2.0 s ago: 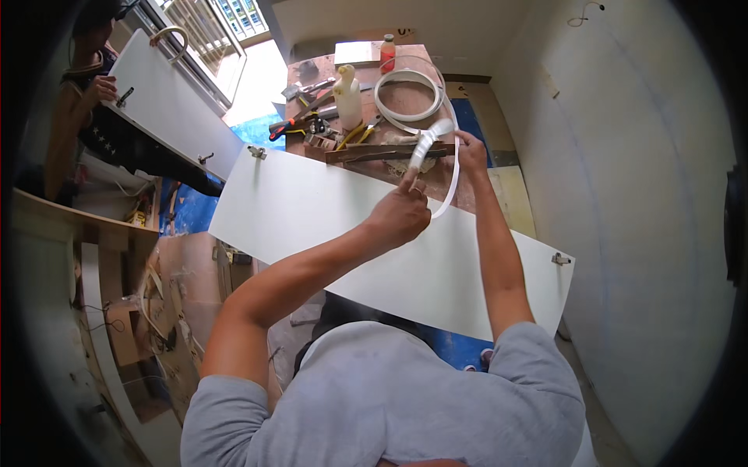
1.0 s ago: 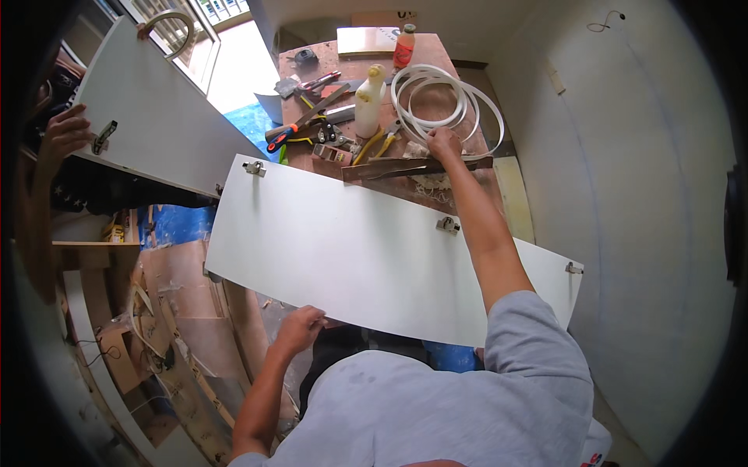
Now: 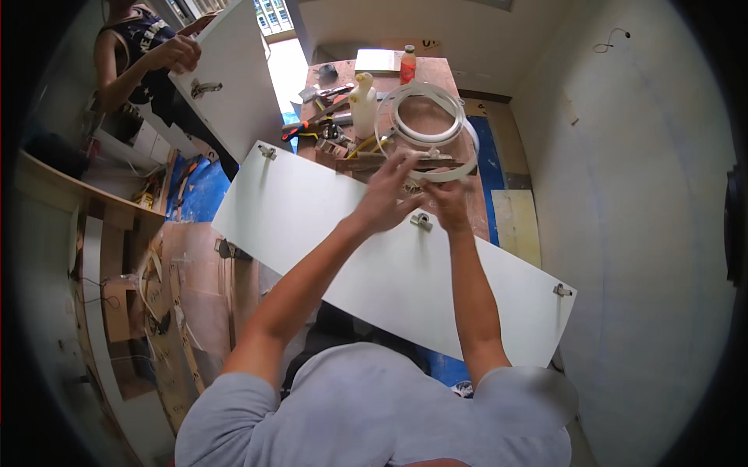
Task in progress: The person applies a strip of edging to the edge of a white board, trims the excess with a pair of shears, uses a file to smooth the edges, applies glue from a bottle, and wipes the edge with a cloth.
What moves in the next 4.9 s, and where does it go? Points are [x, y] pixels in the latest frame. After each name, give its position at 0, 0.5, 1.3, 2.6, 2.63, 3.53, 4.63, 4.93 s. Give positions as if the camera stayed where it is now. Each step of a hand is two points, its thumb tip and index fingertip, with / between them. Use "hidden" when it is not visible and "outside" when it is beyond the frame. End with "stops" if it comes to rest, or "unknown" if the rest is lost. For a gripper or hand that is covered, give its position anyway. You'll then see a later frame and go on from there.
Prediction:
coil of white edging tape: [427, 126] [431, 146] [439, 162] [463, 152] [459, 153] [430, 142] [440, 146] [435, 145]
left hand: [421, 197]/[419, 153] [411, 215]/[413, 218] [428, 344]/[480, 333] [486, 313]/[487, 309] [481, 314]/[482, 310] [389, 290]/[394, 288] [345, 340]/[347, 340] [349, 392]/[354, 398]
right hand: [430, 180]/[430, 172] [448, 235]/[447, 217] [448, 343]/[466, 336] [523, 344]/[523, 337] [524, 339]/[524, 333] [504, 306]/[503, 301] [469, 248]/[467, 233] [470, 234]/[472, 225]

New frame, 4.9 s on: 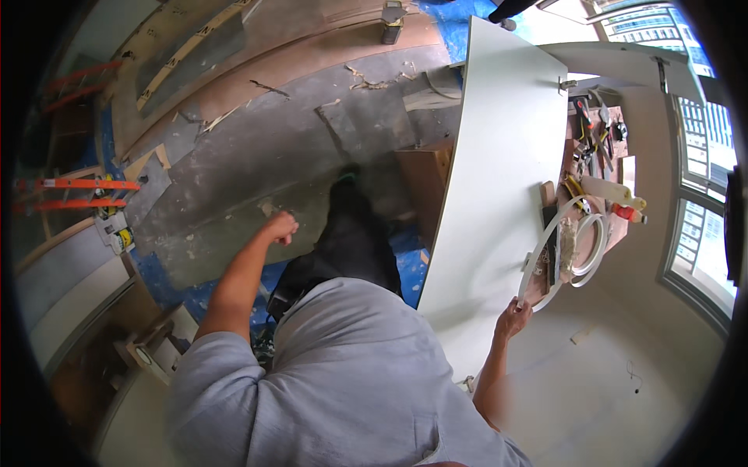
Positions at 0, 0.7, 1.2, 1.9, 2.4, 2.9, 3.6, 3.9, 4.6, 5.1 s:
coil of white edging tape: [575, 248] [570, 250] [570, 250] [570, 250] [576, 252] [577, 258] [562, 371] [551, 371] [554, 357] [556, 351]
left hand: [297, 225]/[293, 233] [243, 154]/[248, 154] [250, 163]/[256, 159] [442, 185]/[442, 184] [509, 291]/[527, 289] [515, 293]/[518, 292] [453, 412]/[450, 415] [454, 400]/[452, 401] [472, 389]/[472, 385] [468, 377]/[467, 372]
right hand: [514, 300]/[522, 299] [445, 205]/[454, 186] [472, 193]/[476, 179] [371, 277]/[372, 272] [331, 333]/[331, 324] [389, 377]/[390, 385] [433, 415]/[442, 401] [416, 409]/[413, 404] [417, 395]/[417, 389] [399, 385]/[397, 378]

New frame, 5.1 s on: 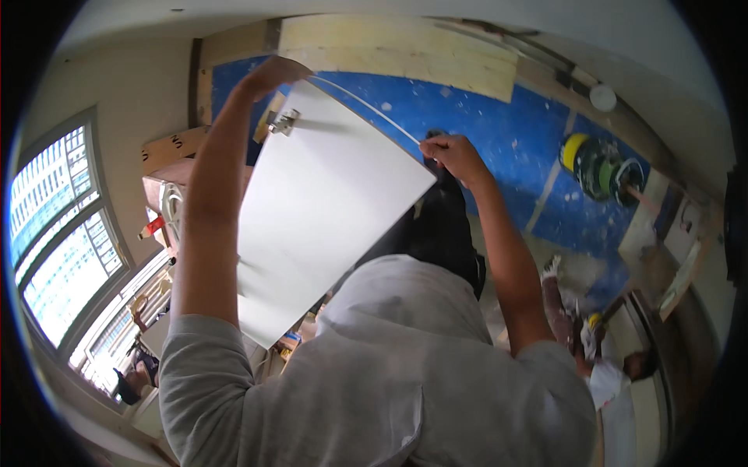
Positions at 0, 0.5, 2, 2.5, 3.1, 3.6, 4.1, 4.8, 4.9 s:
coil of white edging tape: [173, 210] [357, 112] [156, 250] [167, 280] [170, 277] [169, 270] [169, 269] [170, 274] [170, 267]
left hand: [304, 77]/[309, 74] [301, 76]/[304, 78] [273, 207]/[269, 208] [252, 287]/[246, 286] [253, 303]/[249, 300] [245, 299]/[240, 297] [246, 298]/[242, 296] [235, 296]/[225, 295] [221, 296]/[207, 296]
right hand: [419, 147]/[420, 147] [422, 172]/[424, 167] [379, 150]/[369, 133] [260, 261]/[259, 254] [258, 283]/[261, 276] [252, 279]/[254, 274] [253, 279]/[256, 276] [248, 277]/[250, 271] [249, 275]/[249, 269]

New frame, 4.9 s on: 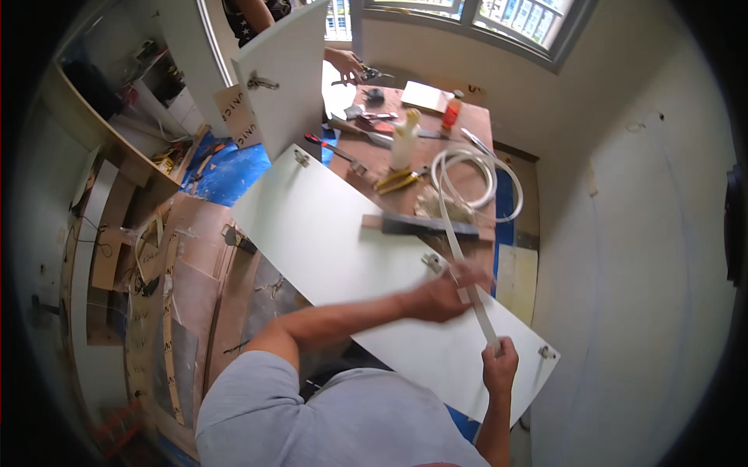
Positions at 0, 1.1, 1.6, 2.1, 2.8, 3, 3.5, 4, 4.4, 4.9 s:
black and yellow shears: [367, 75] [367, 75] [399, 86] [402, 70] [484, 353] [506, 352] [504, 336] [475, 360] stops
left hand: [465, 299]/[482, 290] [357, 114]/[359, 112] [368, 100]/[366, 99] [350, 69]/[347, 77] [444, 397]/[454, 386] [470, 403]/[491, 389] [479, 396]/[503, 379] [450, 391]/[470, 366] [449, 400]/[461, 375] [455, 395]/[461, 375]
right hand: [488, 346]/[491, 346] [491, 366]/[491, 372] [489, 360]/[491, 364] [500, 354]/[499, 357] [537, 352]/[534, 349] [542, 345]/[539, 341] [543, 346]/[538, 341] [542, 358]/[538, 355] [533, 373]/[531, 369] [528, 372]/[525, 366]

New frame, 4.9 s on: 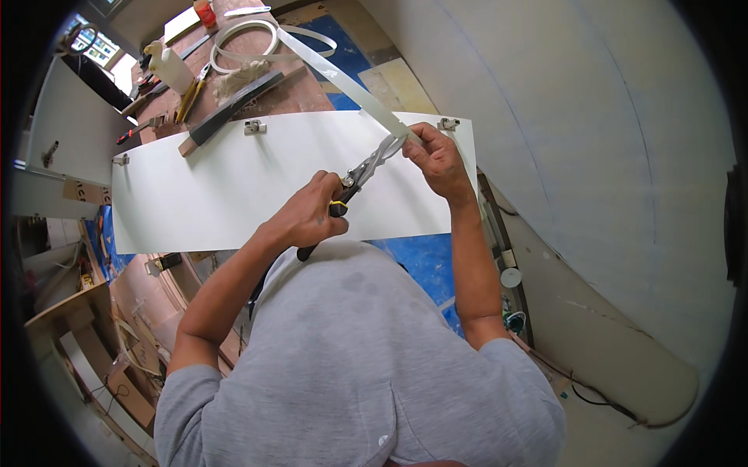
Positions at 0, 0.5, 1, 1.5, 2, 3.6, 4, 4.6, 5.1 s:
short white edging strip: hidden hidden hidden hidden hidden [301, 185] [279, 198] [367, 197] [430, 197]
black and yellow shears: [355, 182] [358, 183] [355, 188] [355, 190] [356, 188] [207, 88] [192, 93] [192, 93] hidden
left hand: [342, 224]/[333, 199] [340, 225]/[336, 202] [340, 230]/[336, 204] [341, 228]/[334, 209] [343, 227]/[333, 212] [216, 106]/[202, 84] [260, 154]/[277, 135] [361, 204]/[358, 222] [311, 177]/[314, 177]
right hand: [402, 145]/[397, 142] [401, 154]/[391, 148] [396, 157]/[387, 151] [395, 156]/[386, 155] [393, 153]/[386, 152] [396, 148]/[403, 133] [401, 132]/[389, 132] [429, 168]/[423, 129] [428, 161]/[417, 162]

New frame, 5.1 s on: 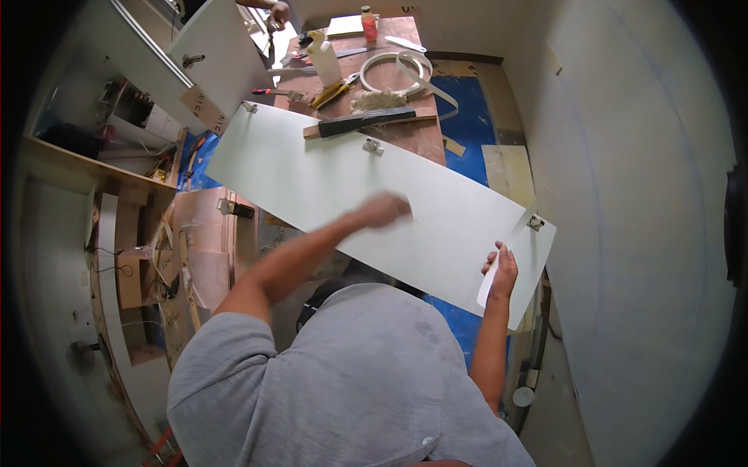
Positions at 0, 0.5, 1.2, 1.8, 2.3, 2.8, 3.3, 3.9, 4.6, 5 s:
short white edging strip: [489, 280] [463, 265] [411, 230] [318, 262] [276, 269] [246, 289] [214, 296] [228, 276] [242, 280] [237, 282]
wooden sanding stick with dark sandpaper: [367, 121] [377, 126] [295, 217] [255, 262] [198, 276] [191, 255] [176, 286] [192, 260] [201, 252] [190, 256]
left hand: [400, 212]/[402, 213] [358, 133]/[360, 125] [303, 265]/[304, 243] [284, 308]/[248, 282] [211, 293]/[201, 279] [211, 284]/[199, 269] [191, 293]/[181, 283] [200, 276]/[191, 265] [202, 280]/[194, 267] [195, 273]/[186, 262]
right hand: [503, 248]/[494, 244] [459, 271]/[453, 265] [410, 239]/[403, 229] [318, 269]/[307, 253] [273, 274]/[263, 257] [240, 291]/[227, 268] [211, 300]/[198, 281] [216, 280]/[207, 267] [228, 287]/[209, 260] [224, 284]/[203, 265]

